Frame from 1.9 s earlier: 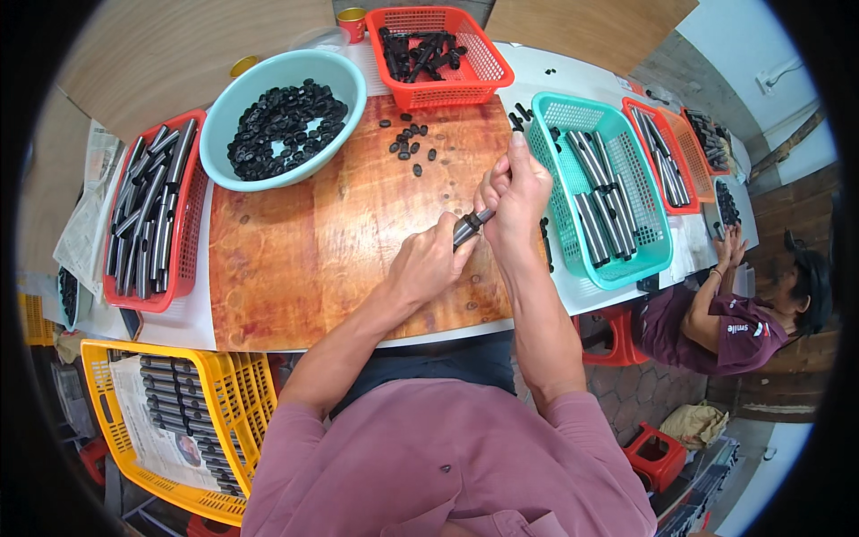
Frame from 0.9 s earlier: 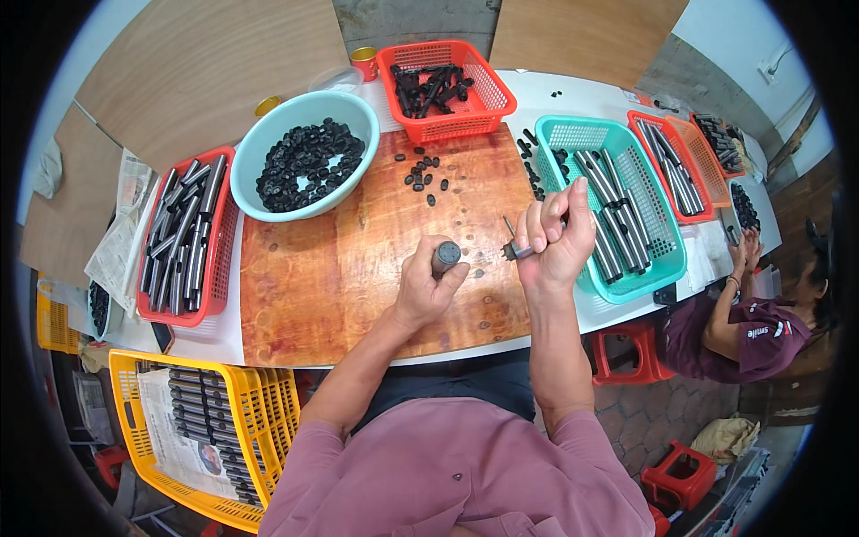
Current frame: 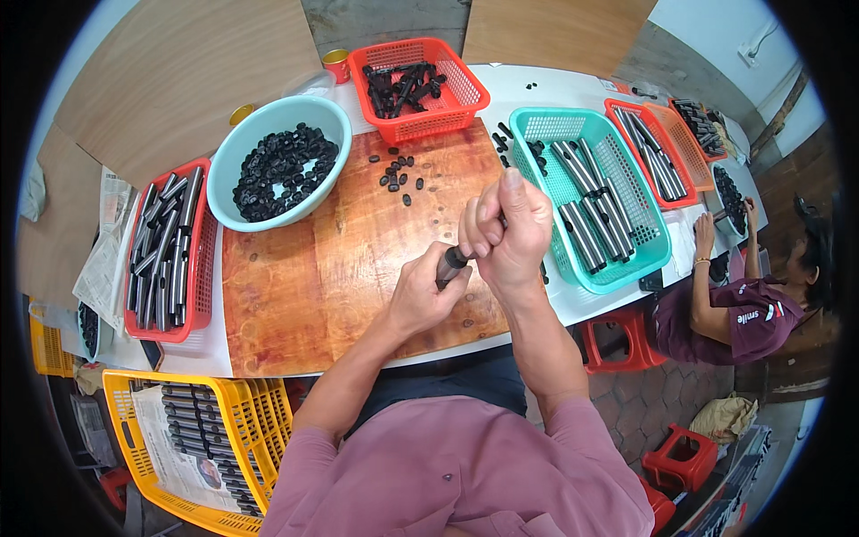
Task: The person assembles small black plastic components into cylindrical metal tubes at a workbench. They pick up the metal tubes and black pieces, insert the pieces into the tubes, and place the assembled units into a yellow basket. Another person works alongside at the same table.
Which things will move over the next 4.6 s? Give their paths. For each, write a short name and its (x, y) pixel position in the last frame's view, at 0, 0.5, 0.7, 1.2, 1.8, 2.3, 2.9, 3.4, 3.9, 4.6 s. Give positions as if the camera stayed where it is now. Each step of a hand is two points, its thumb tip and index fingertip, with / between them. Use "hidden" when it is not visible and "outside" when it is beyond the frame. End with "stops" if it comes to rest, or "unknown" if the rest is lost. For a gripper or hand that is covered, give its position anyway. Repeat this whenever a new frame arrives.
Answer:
steel tube with black insert: (450, 266) (452, 270) (455, 269) (450, 260) (403, 232) (384, 242) (390, 235) (386, 229) (396, 223) (393, 223)
left hand: (466, 271)/(454, 261) (469, 274)/(455, 262) (469, 272)/(455, 260) (460, 263)/(444, 251) (419, 234)/(408, 221) (357, 216)/(402, 220) (355, 205)/(389, 205) (353, 202)/(381, 196) (382, 206)/(367, 182) (374, 200)/(366, 187)
right hand: (518, 167)/(492, 217) (501, 174)/(479, 222) (506, 172)/(487, 220) (499, 166)/(483, 205) (461, 140)/(461, 159) (414, 154)/(432, 144) (420, 196)/(424, 194) (397, 251)/(404, 215) (410, 232)/(404, 208) (416, 223)/(405, 206)

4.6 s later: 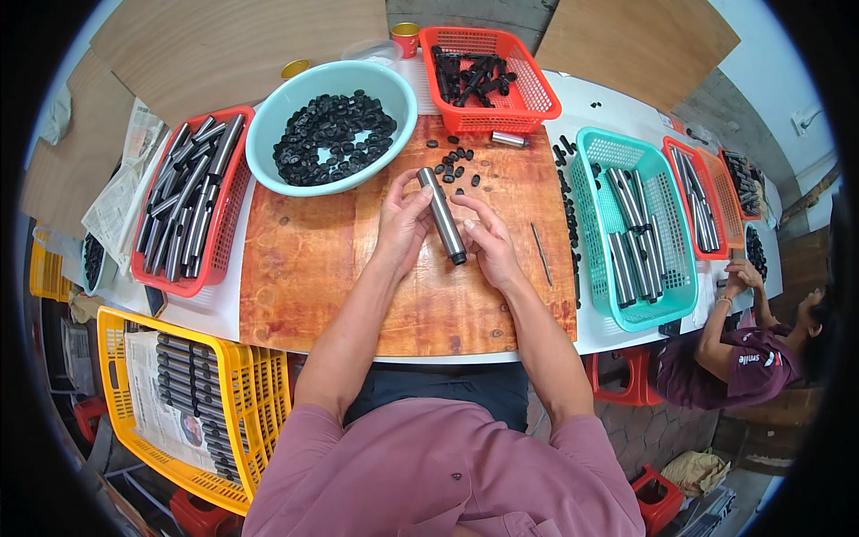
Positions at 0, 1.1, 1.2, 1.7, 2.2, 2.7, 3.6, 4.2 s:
steel tube with black insert: (442, 215) (175, 415) (180, 414) (191, 408) hidden hidden hidden hidden
steel tube with black insert: hidden hidden hidden hidden hidden hidden (610, 264) (497, 213)
left hand: (427, 187)/(419, 172) (165, 399)/(161, 399) (168, 410)/(167, 413) (185, 404)/(189, 407) (179, 413)/(185, 420) (178, 408)/(184, 414) (346, 295)/(349, 275) (468, 181)/(489, 169)
right hand: (467, 221)/(457, 200) (475, 209)/(471, 190) (476, 210)/(472, 191) (476, 213)/(469, 200) (451, 231)/(443, 219) (476, 258)/(465, 242) (616, 279)/(616, 274) (502, 223)/(486, 215)

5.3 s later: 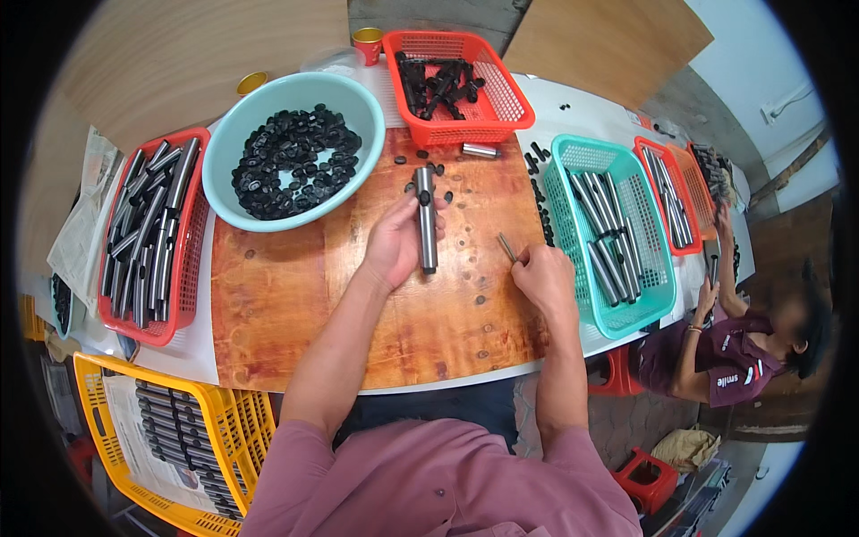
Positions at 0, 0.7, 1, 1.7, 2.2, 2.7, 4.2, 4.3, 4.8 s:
thin metal pick: (509, 251) (480, 207) (481, 209) (481, 215) (481, 217) hidden (518, 237) stops
left hand: (416, 198)/(433, 186) (427, 205)/(444, 193) (428, 205)/(447, 193) (429, 205)/(446, 194) (427, 205)/(444, 195) (403, 191)/(423, 185) (413, 208)/(439, 204) (406, 195)/(432, 191) (400, 190)/(421, 186)
right hand: (525, 260)/(529, 265) (473, 207)/(463, 202) (473, 209)/(464, 205) (473, 211)/(461, 212) (472, 213)/(459, 217) (510, 202)/(504, 202) (452, 204)/(454, 198) (452, 201)/(454, 197) (462, 189)/(464, 186)

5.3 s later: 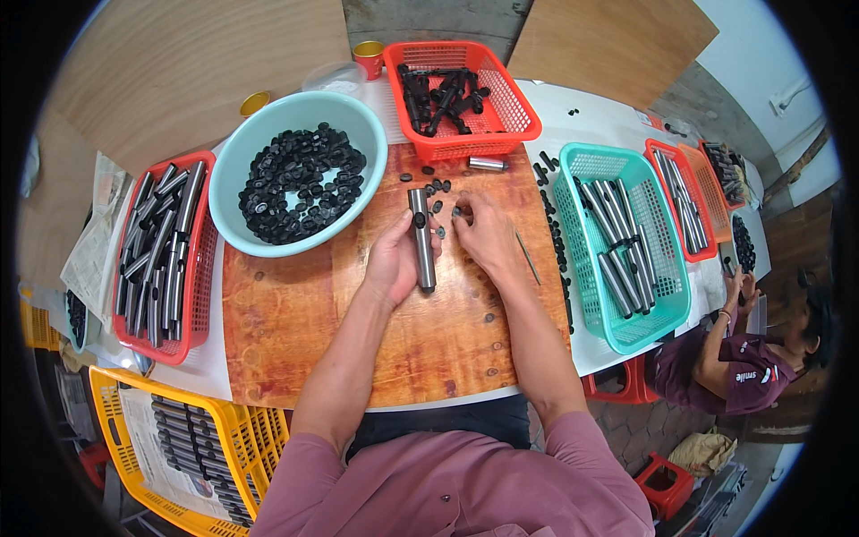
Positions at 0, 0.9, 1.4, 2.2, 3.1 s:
steel tube with black insert: (421, 240) (435, 244) (433, 245) (427, 254) (435, 255)
small black oval cap: (456, 211) (439, 225) (438, 226) hidden hidden
left hand: (408, 210)/(430, 204) (428, 222)/(440, 204) (426, 218)/(443, 211) (425, 218)/(445, 227) (439, 225)/(452, 234)
right hand: (458, 216)/(463, 202) (444, 235)/(447, 220) (444, 233)/(446, 219) (452, 226)/(453, 211) (454, 220)/(449, 213)

